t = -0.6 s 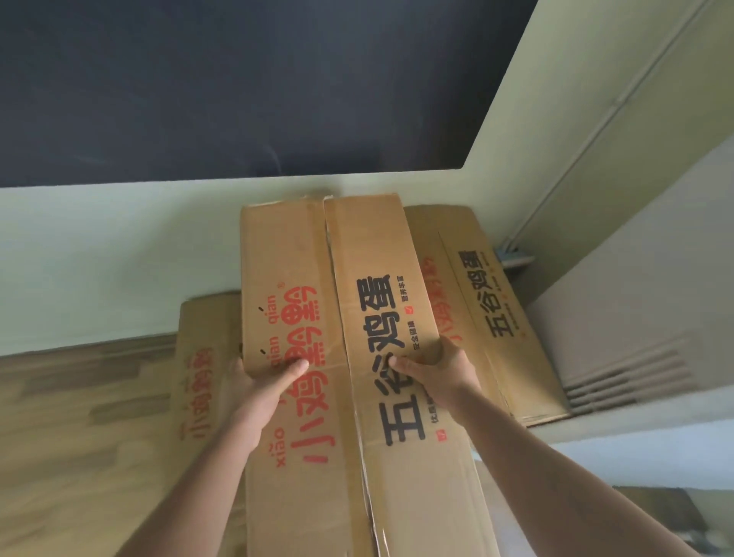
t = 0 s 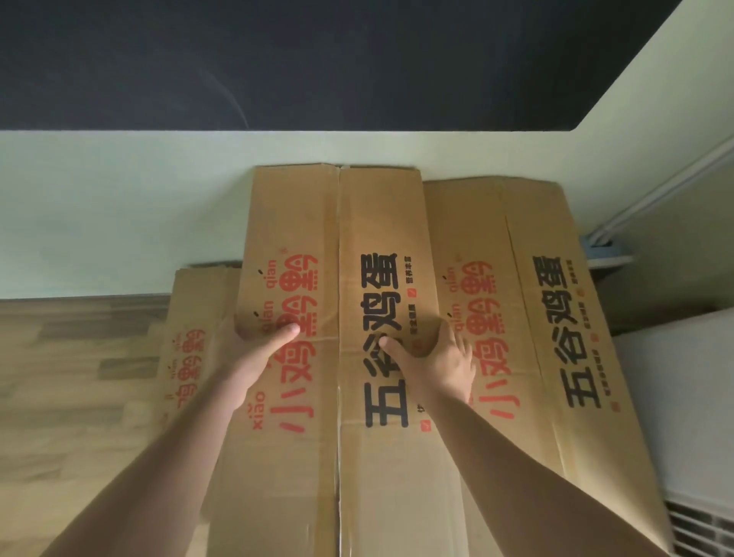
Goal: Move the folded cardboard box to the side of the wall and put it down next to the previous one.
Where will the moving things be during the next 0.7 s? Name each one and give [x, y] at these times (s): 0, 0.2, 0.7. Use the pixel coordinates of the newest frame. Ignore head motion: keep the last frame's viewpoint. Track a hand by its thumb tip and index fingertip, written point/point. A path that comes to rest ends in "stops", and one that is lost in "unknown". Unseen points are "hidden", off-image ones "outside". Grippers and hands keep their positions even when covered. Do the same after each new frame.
left hand: [302, 327]/[273, 326] [302, 332]/[267, 326] [307, 332]/[249, 325]
right hand: [383, 335]/[435, 321] [383, 335]/[446, 310] [385, 331]/[433, 302]

